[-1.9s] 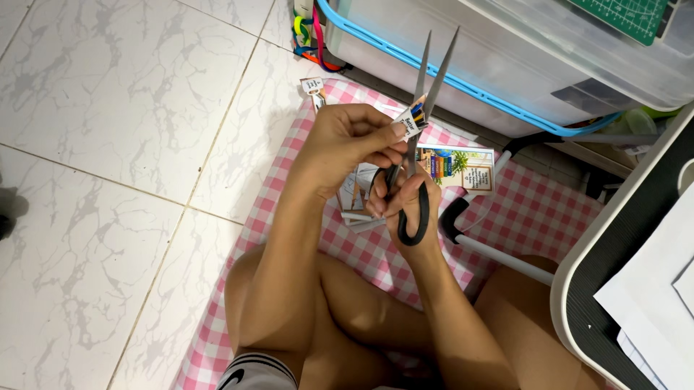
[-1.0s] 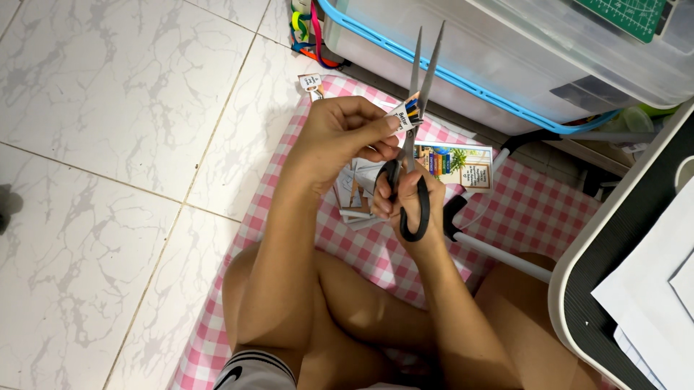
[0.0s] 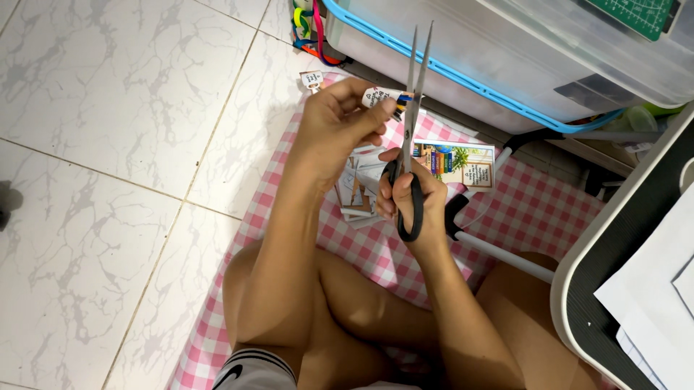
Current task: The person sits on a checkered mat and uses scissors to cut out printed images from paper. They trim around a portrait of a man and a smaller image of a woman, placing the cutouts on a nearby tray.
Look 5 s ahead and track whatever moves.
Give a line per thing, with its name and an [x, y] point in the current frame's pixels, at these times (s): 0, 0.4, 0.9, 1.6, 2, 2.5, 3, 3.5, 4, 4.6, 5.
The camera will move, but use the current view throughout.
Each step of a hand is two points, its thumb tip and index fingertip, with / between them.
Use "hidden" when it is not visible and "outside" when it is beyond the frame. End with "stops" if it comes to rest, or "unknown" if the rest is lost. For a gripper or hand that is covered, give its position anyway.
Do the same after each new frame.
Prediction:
black-handled scissors: [408, 144] [408, 147] [406, 148] [399, 151] [400, 152] [398, 155] [398, 157] [399, 157] [402, 152] [410, 145] [409, 147]
small pencil cup cutout: [388, 102] [387, 107] [381, 103] [376, 92] [379, 96] [377, 95] [378, 95] [382, 100] [386, 97] [394, 101] [392, 101]
left hand: [388, 100]/[384, 101] [391, 108]/[381, 121] [387, 101]/[377, 117] [380, 91]/[375, 99] [383, 95]/[377, 101] [380, 91]/[377, 98] [379, 91]/[375, 99] [384, 97]/[378, 104] [386, 94]/[381, 102] stops
right hand: [406, 176]/[381, 160] [411, 174]/[383, 158] [409, 176]/[382, 161] [400, 185]/[377, 167] [402, 186]/[378, 166] [400, 189]/[378, 170] [398, 191]/[377, 175] [403, 191]/[376, 172] [414, 191]/[379, 167] [425, 184]/[385, 158] [416, 187]/[383, 161]

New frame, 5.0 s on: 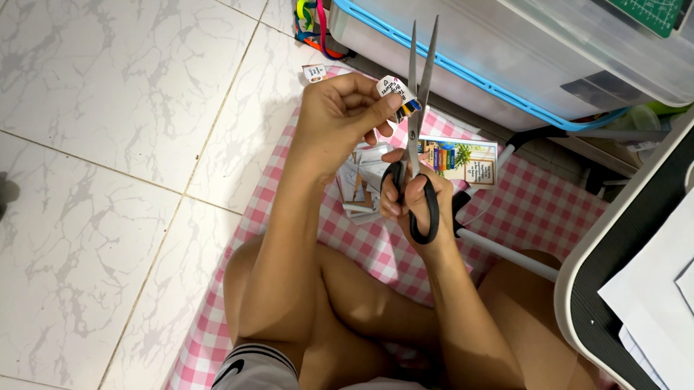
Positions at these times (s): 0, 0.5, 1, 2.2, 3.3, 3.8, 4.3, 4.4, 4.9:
black-handled scissors: [413, 144] [464, 116] [475, 78] [475, 101] [453, 169] [381, 127] [254, 85] [255, 81] [268, 102]
small pencil cup cutout: [398, 97] [397, 105] [406, 108] [419, 131] [429, 194] stops
thin white paper strip: hidden hidden hidden [408, 104] [408, 104] [408, 104] [398, 94] [399, 99] [385, 129]
left hand: [397, 100]/[389, 102] [397, 108]/[387, 104] [395, 109]/[391, 116] [390, 117]/[387, 116] [316, 99]/[302, 95] [374, 119]/[373, 103] [263, 77]/[263, 86] [262, 77]/[258, 82] [289, 109]/[276, 98]
right hand: [421, 185]/[386, 158] [424, 134]/[433, 112] [430, 105]/[441, 79] [434, 128]/[449, 103] [434, 186]/[447, 171] [363, 142]/[378, 118] [411, 102]/[409, 94] [413, 103]/[412, 98] [392, 135]/[393, 134]

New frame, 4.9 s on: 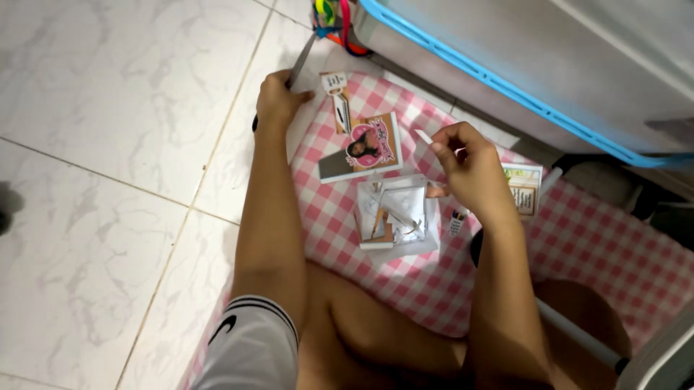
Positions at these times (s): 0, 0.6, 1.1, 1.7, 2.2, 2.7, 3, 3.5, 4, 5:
black-handled scissors: [287, 87] [273, 60] [391, 136] [378, 161] [421, 165] [515, 184] [529, 186] [490, 177] [447, 163] [467, 172]
printed sheet with woman's portrait in pink heart: [364, 147] [364, 147] [364, 147] [364, 147] [364, 147] [364, 147] [364, 147] [364, 147] [364, 147] [374, 130]
mug and notebook cutout: [338, 100] [338, 100] [338, 100] [338, 100] [338, 100] [338, 100] [338, 100] [338, 100] [338, 100] [360, 67]
thin white paper strip: [425, 138] [452, 146] [434, 175] hidden hidden hidden hidden hidden hidden hidden
tan paper scrap: [437, 190] [437, 190] [437, 190] [437, 190] [437, 190] [459, 183] [450, 176] [393, 219] stops
left hand: [311, 95]/[297, 81] [281, 66]/[280, 60] [407, 156]/[401, 153] [408, 156]/[409, 155] [444, 136]/[437, 167] [461, 176]/[446, 168] [430, 159]/[429, 156] [380, 158]/[391, 152] [369, 111]/[328, 84] [351, 95]/[342, 85]
right hand: [433, 146]/[434, 144] [460, 158]/[467, 155] [437, 179]/[442, 173] [503, 169]/[512, 158] [405, 235]/[411, 214] [495, 220]/[507, 205] [509, 219]/[521, 205] [466, 213]/[483, 201] [429, 195]/[450, 190] [440, 208]/[460, 202]

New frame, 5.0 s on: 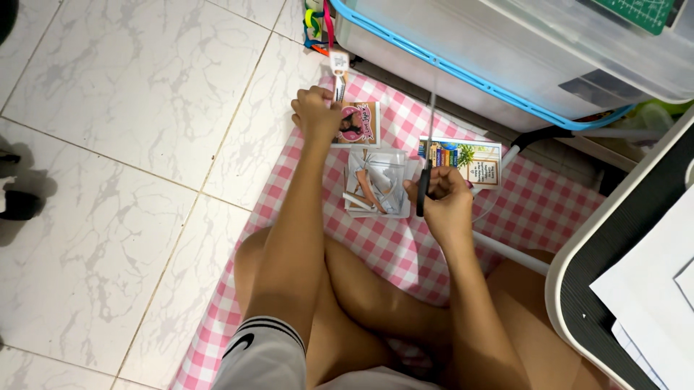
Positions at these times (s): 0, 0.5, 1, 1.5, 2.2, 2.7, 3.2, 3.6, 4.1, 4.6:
black-handled scissors: [427, 152] [420, 164] [448, 127] [437, 112] [419, 157] [415, 129] [424, 128] [425, 126] [456, 154] [398, 171]
printed sheet with woman's portrait in pink heart: [351, 122] [319, 43] [404, 57] [382, 107] [316, 34] [374, 70] [396, 73] [396, 69] [324, 28] [327, 28]
mug and notebook cutout: [339, 76] [249, 33] [318, 59] [334, 91] [357, 133] [402, 159] [430, 162] [439, 149] [400, 79] [405, 72]
left hand: [337, 108]/[329, 99] [289, 52]/[288, 39] [364, 84]/[361, 74] [364, 114]/[344, 59] [312, 58]/[301, 39] [372, 88]/[364, 64] [388, 97]/[380, 83] [392, 96]/[379, 87] [337, 68]/[324, 62] [331, 65]/[319, 54]
right hand: [408, 183]/[425, 179] [399, 190]/[410, 190] [403, 151]/[418, 144] [411, 149]/[428, 131] [399, 184]/[405, 176] [401, 160]/[399, 154] [409, 157]/[392, 157] [401, 152]/[389, 153] [432, 171]/[424, 169] [380, 201]/[382, 198]

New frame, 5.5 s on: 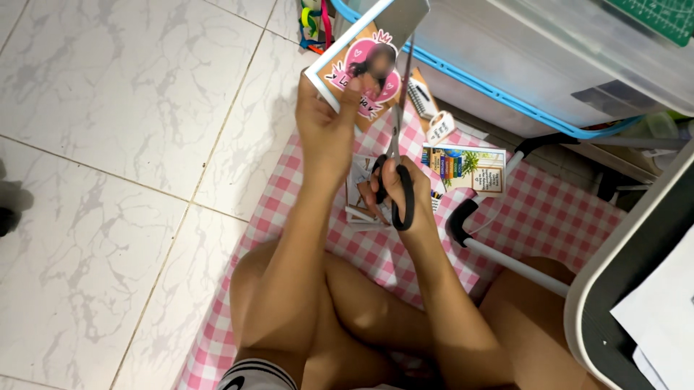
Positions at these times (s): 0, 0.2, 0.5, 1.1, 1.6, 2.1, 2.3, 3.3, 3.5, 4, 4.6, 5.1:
black-handled scissors: [394, 146] [395, 142] [396, 141] [396, 144] [404, 142] [411, 142] [412, 145] [438, 190] [442, 189] [467, 119] [431, 141] [398, 151]
printed sheet with woman's portrait in pink heart: [370, 64] [373, 65] [379, 68] [381, 66] [389, 68] [397, 75] [398, 75] [434, 121] [430, 116] [415, 97] [352, 74] [364, 76]
mug and notebook cutout: [429, 110] [436, 103] [440, 100] [434, 97] [434, 110] [440, 119] [439, 122] [483, 178] [422, 152] stops
left hand: [354, 81]/[342, 68] [358, 83]/[347, 72] [366, 86]/[352, 72] [367, 87]/[352, 74] [371, 87]/[359, 74] [380, 92]/[367, 77] [379, 91]/[366, 74] [416, 125]/[411, 111] [412, 120]/[408, 102] [396, 119]/[391, 98] [359, 90]/[356, 77] [374, 88]/[366, 77]
right hand: [393, 160]/[378, 177] [394, 158]/[374, 171] [395, 159]/[371, 172] [391, 158]/[374, 178] [396, 158]/[383, 175] [401, 159]/[388, 177] [402, 161]/[390, 177] [425, 202]/[422, 224] [430, 205]/[421, 225] [417, 140]/[433, 144] [421, 158]/[413, 166] [399, 179]/[375, 176]

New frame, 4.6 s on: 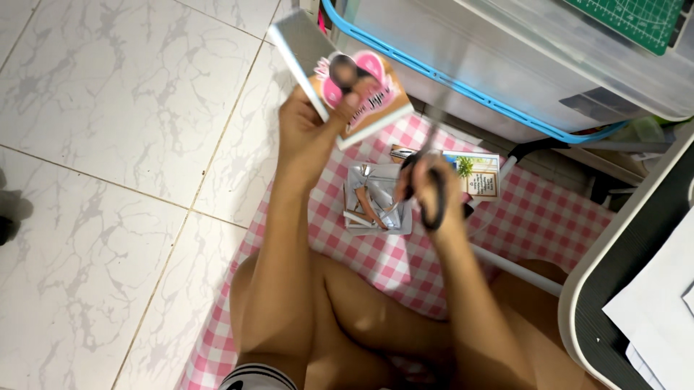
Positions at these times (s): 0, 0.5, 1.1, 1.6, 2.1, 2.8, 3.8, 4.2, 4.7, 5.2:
black-handled scissors: [426, 146] [395, 155] [395, 160] [405, 160] [409, 159] [418, 157] [430, 145] stops
printed sheet with woman's portrait in pink heart: [349, 82] [361, 84] [366, 83] [374, 100] [377, 102] [387, 105] [394, 108] [390, 107] [386, 104] [391, 108]
left hand: [356, 97]/[353, 85] [371, 95]/[363, 85] [377, 98]/[370, 89] [386, 107]/[390, 101] [390, 106]/[395, 99] [399, 110]/[402, 98] [406, 114]/[407, 111] [402, 114]/[405, 110] [398, 111]/[402, 103] [403, 112]/[405, 104]
right hand: [417, 163]/[410, 171] [396, 183]/[373, 181] [388, 187]/[376, 194] [405, 190]/[382, 185] [407, 188]/[383, 185] [410, 183]/[385, 178] [421, 179]/[392, 164] [417, 179]/[395, 166] [410, 175]/[397, 173] [423, 178]/[398, 166]

